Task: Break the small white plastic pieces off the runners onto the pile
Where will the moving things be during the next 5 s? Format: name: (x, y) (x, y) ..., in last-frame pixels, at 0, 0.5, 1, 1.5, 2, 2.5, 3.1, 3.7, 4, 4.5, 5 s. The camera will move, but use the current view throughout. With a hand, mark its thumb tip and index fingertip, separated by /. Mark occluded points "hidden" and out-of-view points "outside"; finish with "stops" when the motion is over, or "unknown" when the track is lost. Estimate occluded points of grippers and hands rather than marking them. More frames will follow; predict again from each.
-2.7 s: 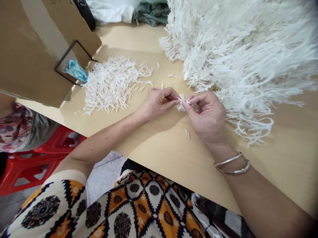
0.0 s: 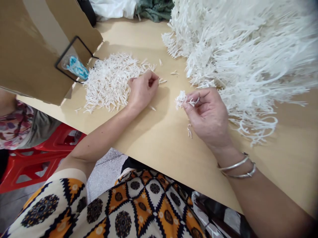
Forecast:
small bunch of white plastic runners: (182, 100) (188, 101) (183, 100) (196, 100) (192, 97) (191, 98) (190, 98) (191, 97) (190, 97) (191, 98) (196, 97)
left hand: (161, 78)/(161, 79) (184, 96)/(179, 97) (156, 77)/(157, 79) (176, 106)/(178, 103) (170, 90)/(172, 90) (176, 112)/(173, 112) (168, 69)/(169, 70) (145, 64)/(149, 63) (147, 65)/(149, 63) stops
right hand: (182, 104)/(191, 102) (188, 99)/(197, 102) (186, 103)/(192, 102) (206, 95)/(212, 90) (195, 99)/(196, 94) (194, 99)/(195, 93) (194, 99)/(194, 93) (194, 99)/(191, 94) (193, 100)/(191, 94) (193, 100)/(191, 94) (203, 97)/(200, 91)

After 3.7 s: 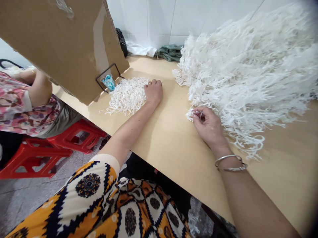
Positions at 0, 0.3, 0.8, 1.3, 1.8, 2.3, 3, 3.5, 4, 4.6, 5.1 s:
small bunch of white plastic runners: (191, 114) (191, 115) (191, 115) (195, 115) (195, 114) (199, 116) (187, 109) (181, 104) (180, 105) (183, 110) (187, 111)
left hand: (159, 86)/(161, 86) (160, 87)/(161, 86) (161, 87)/(161, 86) (161, 87)/(162, 87) (173, 90)/(173, 88) (190, 119)/(187, 117) (180, 102)/(174, 107) (180, 98)/(172, 99) (182, 100)/(173, 99) (179, 104)/(173, 104) (182, 107)/(177, 106)
right hand: (193, 116)/(192, 112) (193, 117)/(192, 112) (193, 117)/(192, 112) (201, 115)/(198, 111) (202, 115)/(207, 114) (205, 114)/(210, 115) (198, 119)/(193, 117) (197, 129)/(196, 129) (238, 130)/(237, 119) (189, 114)/(187, 108) (188, 110)/(188, 113)

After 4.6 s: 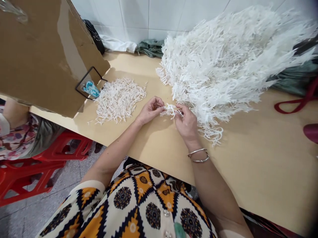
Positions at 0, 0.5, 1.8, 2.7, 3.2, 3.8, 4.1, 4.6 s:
small bunch of white plastic runners: (171, 110) (175, 112) (179, 112) (173, 107) (173, 108) (171, 108) (170, 109) (172, 110)
left hand: (168, 108)/(162, 106) (170, 110)/(166, 108) (157, 96)/(153, 99) (172, 114)/(170, 104) (171, 109)/(169, 109) (160, 100)/(158, 98) (154, 99)/(153, 94) (181, 135)/(173, 134)
right hand: (177, 114)/(175, 107) (175, 110)/(176, 113) (182, 112)/(182, 110) (173, 110)/(172, 111) (177, 108)/(172, 112) (174, 111)/(175, 110) (171, 115)/(165, 112) (174, 114)/(174, 112)

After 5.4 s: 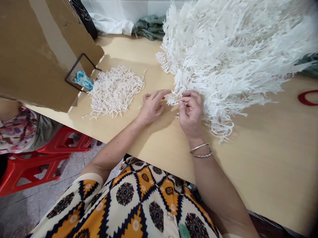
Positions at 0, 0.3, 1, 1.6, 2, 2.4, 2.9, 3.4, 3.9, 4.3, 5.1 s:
small bunch of white plastic runners: (174, 99) (169, 96) (171, 99) (176, 100) (171, 99) (170, 103) (172, 107) (172, 104) (170, 102) (171, 100) (173, 101)
left hand: (163, 103)/(172, 94) (166, 95)/(164, 96) (168, 96)/(164, 94) (172, 101)/(169, 98) (172, 102)/(169, 100) (174, 104)/(172, 104) (175, 108)/(171, 109) (176, 105)/(169, 108) (175, 104)/(168, 107) stops
right hand: (181, 102)/(178, 103) (174, 106)/(176, 96) (180, 106)/(188, 93) (177, 103)/(179, 101) (179, 103)/(177, 103) (178, 103)/(177, 104) (180, 104)/(177, 107) (180, 101)/(179, 98) (173, 105)/(173, 103) (175, 105)/(175, 104) (187, 100)/(188, 99)

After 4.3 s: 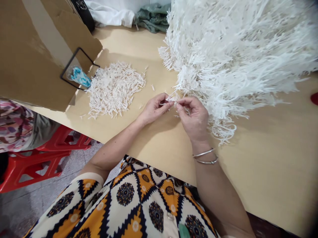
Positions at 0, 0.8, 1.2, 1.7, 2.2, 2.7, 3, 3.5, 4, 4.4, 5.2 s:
small bunch of white plastic runners: (173, 100) (176, 100) (175, 100) (173, 101) (177, 101) (175, 103) (178, 104) (177, 107) (181, 112) (175, 105) (176, 104)
left hand: (177, 103)/(168, 105) (178, 101)/(169, 106) (179, 104)/(169, 108) (179, 105)/(170, 107) (178, 103)/(170, 107) (179, 106)/(171, 110) (177, 106)/(172, 109) (174, 110)/(171, 111) (177, 118)/(175, 119) (179, 106)/(172, 108) (179, 109)/(172, 108)
right hand: (178, 105)/(178, 104) (190, 100)/(191, 98) (185, 102)/(183, 96) (180, 107)/(177, 105) (191, 99)/(188, 97) (176, 104)/(175, 103) (180, 104)/(180, 102) (180, 106)/(176, 106) (185, 101)/(184, 89) (177, 107)/(176, 105) (182, 104)/(179, 106)

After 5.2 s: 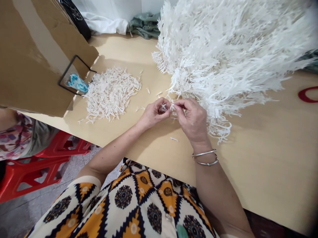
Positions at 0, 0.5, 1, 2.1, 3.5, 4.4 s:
small bunch of white plastic runners: (171, 106) (175, 119) (169, 105) (174, 105) (170, 107) (174, 106)
left hand: (174, 111)/(168, 110) (180, 120)/(173, 120) (173, 107)/(168, 108) (172, 107)/(169, 108) (169, 101)/(164, 104) (169, 102)/(167, 104)
right hand: (176, 106)/(174, 107) (183, 105)/(181, 106) (173, 108)/(173, 106) (178, 98)/(181, 96) (168, 111)/(169, 112) (170, 108)/(174, 111)

